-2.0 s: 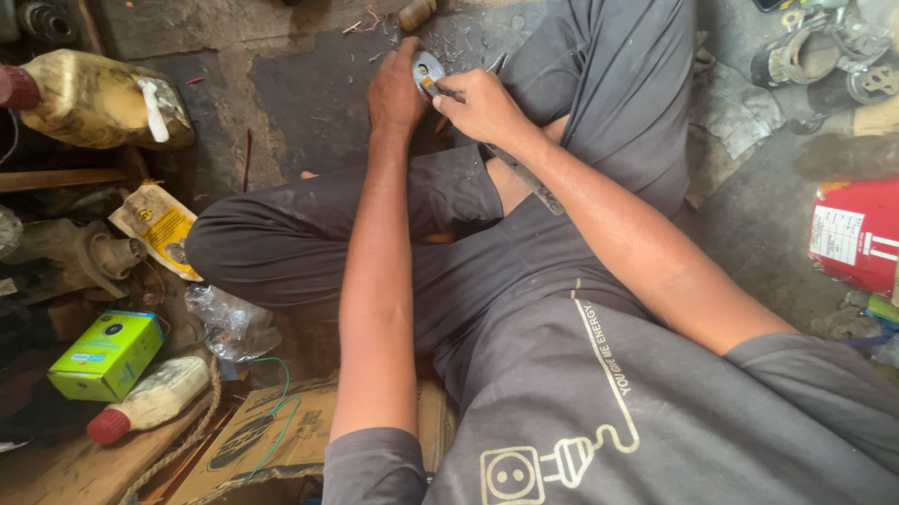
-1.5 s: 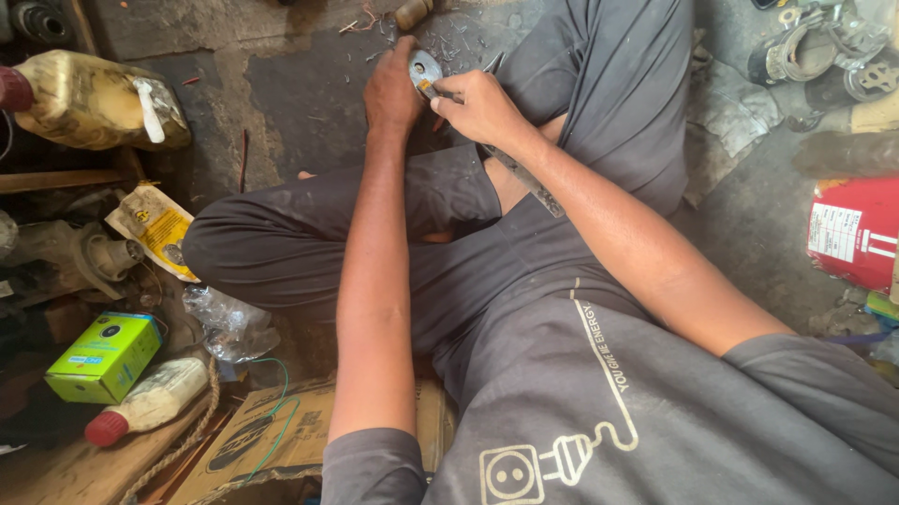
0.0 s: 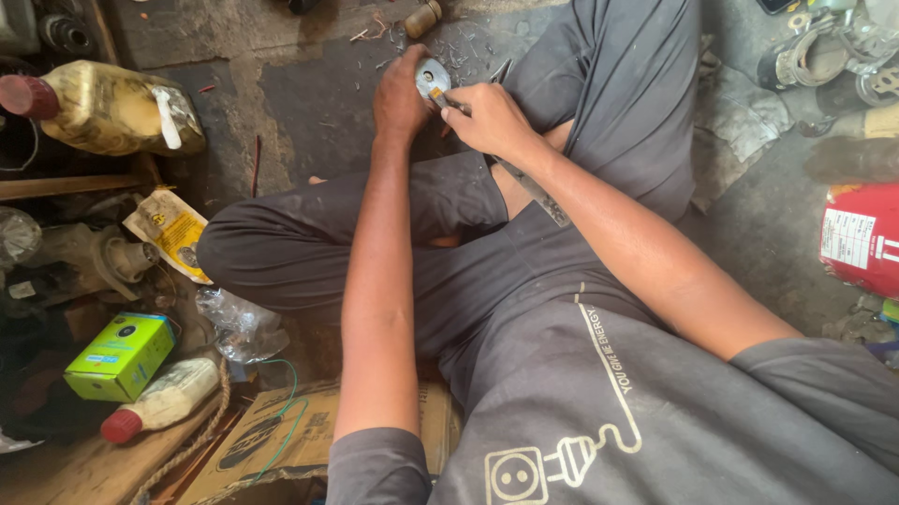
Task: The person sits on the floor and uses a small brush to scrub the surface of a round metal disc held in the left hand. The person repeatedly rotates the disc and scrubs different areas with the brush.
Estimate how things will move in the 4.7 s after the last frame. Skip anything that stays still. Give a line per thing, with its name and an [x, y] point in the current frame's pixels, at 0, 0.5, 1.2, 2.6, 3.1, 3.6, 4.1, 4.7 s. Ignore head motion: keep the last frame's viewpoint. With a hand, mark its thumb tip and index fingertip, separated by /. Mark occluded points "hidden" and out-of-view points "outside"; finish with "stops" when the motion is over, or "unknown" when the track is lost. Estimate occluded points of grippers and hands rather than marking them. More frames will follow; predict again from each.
round metal disc: [433, 79] [430, 76] [429, 73] [430, 72] [410, 70] [394, 60] [409, 80] [399, 72]
long flat metal brush tool with yellow tip: [499, 159] [491, 150] [485, 153] [502, 143] [520, 130] [520, 128] [514, 128] [505, 128]
left hand: [434, 95]/[424, 51] [436, 92]/[422, 50] [439, 89]/[414, 45] [449, 87]/[415, 47] [423, 73]/[394, 24] [409, 73]/[384, 40] [419, 60]/[401, 56] [382, 46]/[395, 54]
right hand: [443, 105]/[441, 104] [442, 100]/[442, 99] [441, 91]/[446, 89] [447, 85]/[444, 83] [467, 55]/[455, 49] [467, 54]/[455, 49] [462, 53]/[449, 45] [451, 59]/[441, 52]

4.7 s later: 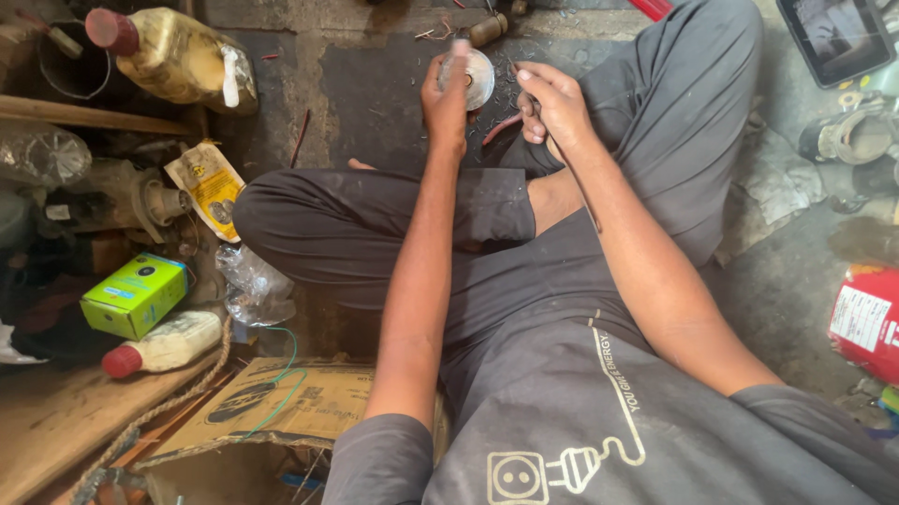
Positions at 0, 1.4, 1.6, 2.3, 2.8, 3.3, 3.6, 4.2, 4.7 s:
round metal disc: [468, 79] [485, 90] [494, 94] [493, 79] [489, 83] [503, 91] [507, 86] [510, 79] [484, 73]
long flat metal brush tool with yellow tip: [559, 150] [541, 148] [542, 146] [544, 143] [535, 145] [545, 149] [547, 146] [549, 146] [549, 163]
left hand: [459, 52]/[467, 62] [488, 55]/[490, 59] [489, 52]/[492, 67] [495, 80]/[475, 63] [490, 78]/[474, 51] [737, 449]/[788, 422] [779, 491]/[834, 462] [670, 237]/[684, 174] [476, 72]/[479, 62]
right hand: [523, 76]/[512, 68] [504, 89]/[511, 94] [503, 94]/[510, 96] [508, 87]/[516, 95] [501, 96]/[509, 97] [509, 96]/[519, 99] [515, 93]/[522, 95] [519, 84]/[523, 88] [512, 104]/[516, 106]

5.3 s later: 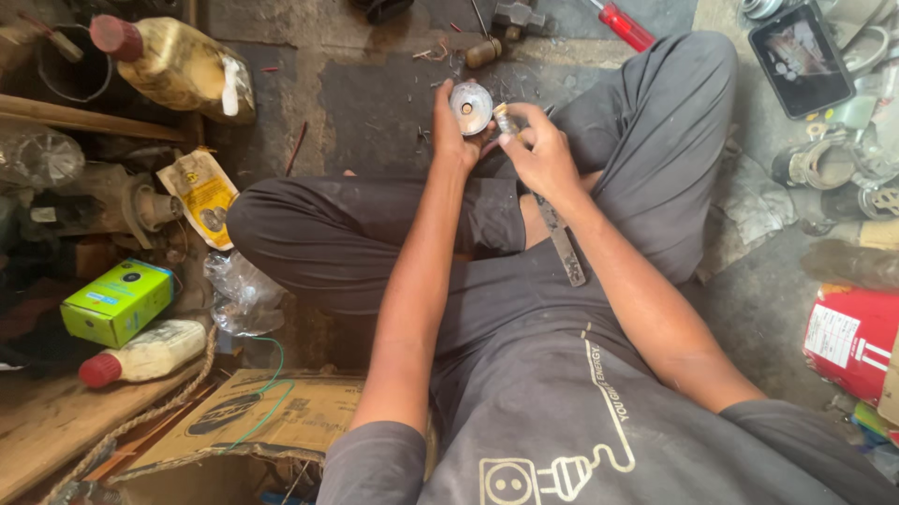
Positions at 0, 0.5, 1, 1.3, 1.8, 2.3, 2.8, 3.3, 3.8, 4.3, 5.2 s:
round metal disc: [469, 108] [475, 108] [475, 107] [477, 104] [486, 114] [487, 116] [488, 113] [482, 115] [480, 113] [479, 114] [473, 109]
left hand: [446, 81]/[474, 82] [452, 79]/[472, 83] [452, 79]/[470, 84] [455, 79]/[474, 87] [466, 87]/[479, 91] [470, 86]/[483, 89] [473, 86]/[487, 91] [463, 86]/[478, 90] [457, 85]/[476, 92] [455, 87]/[474, 92] [447, 88]/[467, 90]
right hand: [509, 136]/[515, 108] [503, 140]/[507, 116] [501, 141]/[507, 108] [503, 138]/[511, 103] [503, 131]/[509, 100] [504, 142]/[508, 114] [501, 140]/[508, 104] [501, 141]/[508, 109] [500, 144]/[503, 114] [500, 129]/[505, 100] [495, 130]/[498, 102]

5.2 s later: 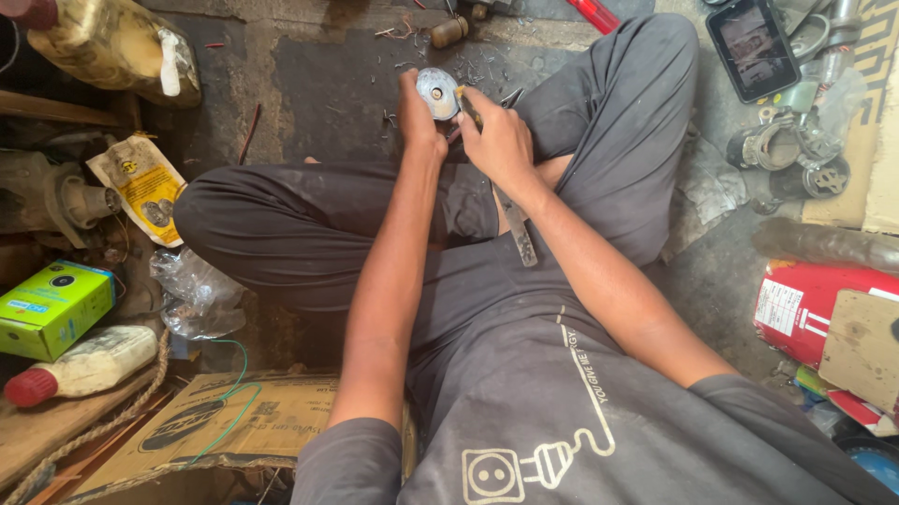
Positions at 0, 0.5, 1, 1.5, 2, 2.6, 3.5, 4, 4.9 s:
long flat metal brush tool with yellow tip: [494, 177] [497, 188] [499, 182] [505, 191] [496, 181] [501, 189] [498, 181] [510, 178] [512, 186]

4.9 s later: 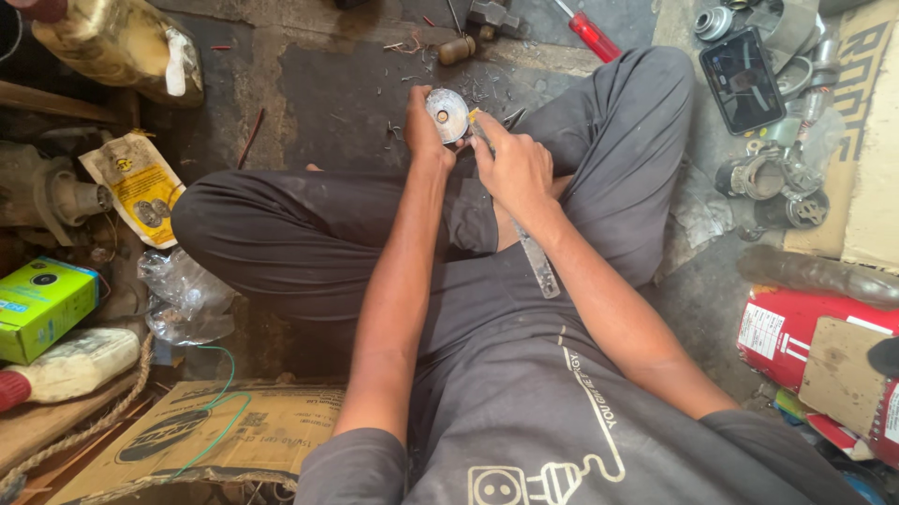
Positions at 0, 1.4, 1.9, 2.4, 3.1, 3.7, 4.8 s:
round metal disc: [447, 115] [453, 116] [452, 99] [446, 96] [445, 109] [448, 112] [452, 112]
left hand: [424, 86]/[437, 90] [429, 85]/[445, 90] [429, 69]/[449, 64] [424, 72]/[448, 67] [395, 73]/[454, 79] [396, 81]/[455, 86] [396, 79]/[461, 85]
right hand: [474, 140]/[477, 110] [476, 142]/[479, 111] [471, 155]/[471, 124] [474, 146]/[484, 112] [465, 144]/[471, 115] [466, 146]/[470, 118] [465, 154]/[466, 129]

